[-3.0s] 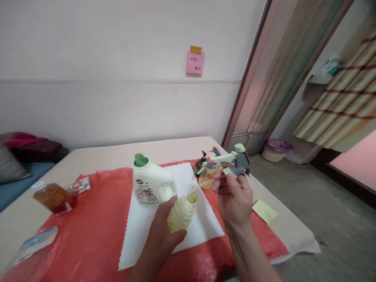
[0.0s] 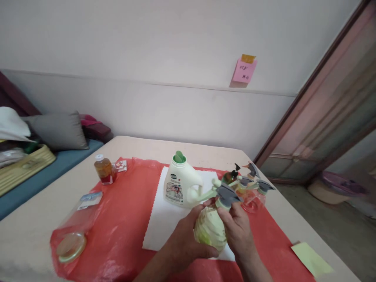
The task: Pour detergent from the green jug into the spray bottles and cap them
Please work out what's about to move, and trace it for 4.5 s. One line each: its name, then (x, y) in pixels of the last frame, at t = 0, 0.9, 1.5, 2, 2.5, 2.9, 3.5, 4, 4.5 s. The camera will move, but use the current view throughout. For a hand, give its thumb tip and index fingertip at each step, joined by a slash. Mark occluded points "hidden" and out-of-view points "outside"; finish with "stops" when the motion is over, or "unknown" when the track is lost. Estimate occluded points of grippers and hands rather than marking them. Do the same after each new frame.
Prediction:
yellow ribbed spray bottle: (211, 229) (152, 174) (157, 170) stops
gray and green trigger spray head: (225, 196) (146, 161) (155, 156) stops
yellow ribbed spray bottle: (239, 194) (239, 194) (239, 194) (239, 194) (239, 194) (239, 194) (237, 193) (236, 191) (223, 198)
gray and green trigger spray head: (244, 183) (244, 183) (244, 183) (244, 183) (244, 183) (244, 183) (249, 176) (243, 178) (234, 170)
left hand: (220, 256)/(211, 203) (159, 175)/(151, 171) unknown
right hand: (217, 207)/(217, 203) (241, 190)/(231, 188) (267, 188)/(258, 186) (270, 191)/(266, 189) unknown

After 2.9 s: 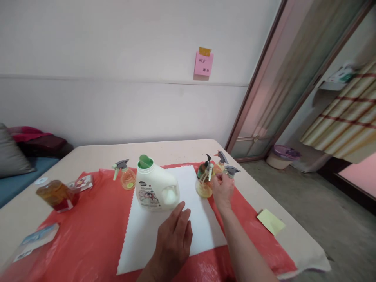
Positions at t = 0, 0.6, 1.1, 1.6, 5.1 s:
yellow ribbed spray bottle: (204, 187) (210, 183) (208, 182) (191, 197) (180, 174)
gray and green trigger spray head: (210, 172) (218, 165) (213, 168) (200, 165) hidden
left hand: (185, 221)/(189, 210) (193, 223)/(197, 213) (192, 226)/(197, 216) (187, 213)/(178, 193) unknown
right hand: (213, 177)/(215, 177) (206, 183)/(216, 180) (200, 186)/(214, 179) (193, 208)/(190, 182) (193, 173)/(191, 165)

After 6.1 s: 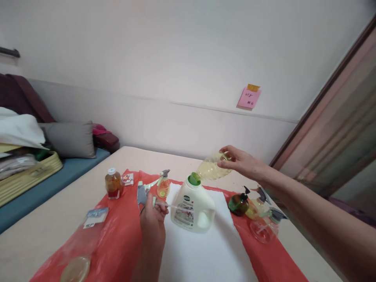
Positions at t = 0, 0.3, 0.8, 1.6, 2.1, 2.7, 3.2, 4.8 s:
yellow ribbed spray bottle: (214, 167) (210, 164) (222, 180) (223, 226) (218, 232) (210, 235) (200, 235) (179, 240)
gray and green trigger spray head: (144, 194) (144, 194) (145, 196) (165, 198) (185, 206) (177, 209) (166, 207) (156, 208)
left hand: (152, 191)/(156, 198) (152, 191)/(155, 200) (153, 193)/(158, 199) (167, 196)/(174, 201) (188, 207)/(195, 209) (181, 211)/(189, 212) (171, 209)/(176, 211) (161, 211)/(166, 214)
right hand: (217, 161)/(219, 154) (210, 161)/(211, 151) (234, 187)/(236, 171) (246, 234)/(237, 219) (241, 249)/(237, 224) (231, 253)/(227, 226) (219, 256)/(216, 227) (202, 242)/(185, 233)

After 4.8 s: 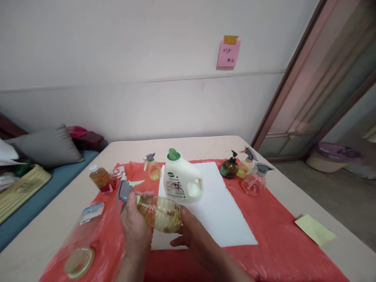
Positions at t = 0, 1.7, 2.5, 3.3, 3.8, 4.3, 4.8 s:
yellow ribbed spray bottle: (162, 214) (162, 210) (151, 196) (146, 183) stops
gray and green trigger spray head: (126, 192) (133, 186) (123, 182) (138, 171) stops
pink clear spray bottle: (253, 183) (253, 183) (253, 183) (253, 183) (253, 183) (255, 182) (212, 207)
gray and mint trigger spray head: (263, 169) (263, 169) (263, 169) (263, 169) (263, 169) (264, 168) (217, 171)
left hand: (136, 194)/(144, 195) (138, 187)/(150, 188) (136, 184)/(128, 184) (147, 177)/(136, 176) (145, 181)/(131, 184) (167, 182)/(148, 179) (202, 197)/(196, 183)
right hand: (181, 210)/(170, 207) (172, 227)/(174, 200) (182, 202)/(177, 209) (212, 192)/(205, 198) (268, 179)/(272, 178) (249, 179)/(264, 175) (216, 206)/(216, 184)

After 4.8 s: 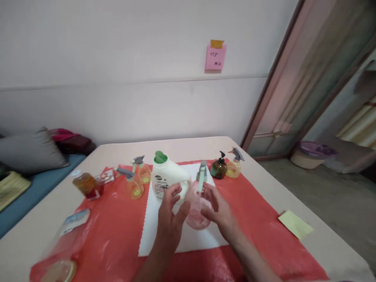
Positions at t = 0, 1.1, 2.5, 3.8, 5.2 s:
pink clear spray bottle: (199, 208) (173, 213) (184, 201) (169, 144) (192, 187)
gray and mint trigger spray head: (202, 173) (128, 197) (91, 205) (91, 200) (101, 200)
left hand: (186, 200)/(182, 186) (148, 189)/(156, 189) (100, 191)/(118, 187) (104, 184)/(118, 184) (109, 186)/(124, 184)
right hand: (201, 207)/(202, 186) (187, 206)/(178, 198) (198, 201)/(192, 189) (169, 141)/(172, 126) (205, 184)/(200, 178)

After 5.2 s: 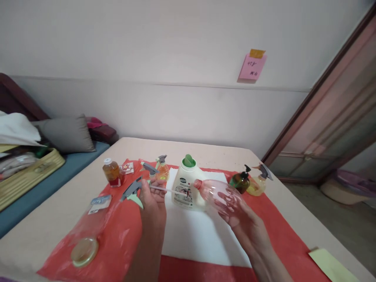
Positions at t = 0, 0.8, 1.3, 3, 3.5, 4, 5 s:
pink clear spray bottle: (220, 197) (206, 212) (201, 219) (161, 200) (144, 197) (144, 197) (155, 191)
gray and mint trigger spray head: (134, 190) (162, 194) (167, 193) (125, 192) (133, 187) (138, 188) (148, 184)
left hand: (142, 179)/(153, 180) (177, 188)/(187, 189) (185, 192)/(193, 195) (143, 185)/(148, 186) (141, 181)/(136, 185) (148, 202)/(140, 189) (190, 197)/(186, 187)
right hand: (237, 197)/(228, 189) (225, 231)/(226, 203) (224, 213)/(206, 217) (206, 220)/(200, 209) (216, 212)/(211, 210) (230, 205)/(224, 204) (234, 175)/(254, 176)

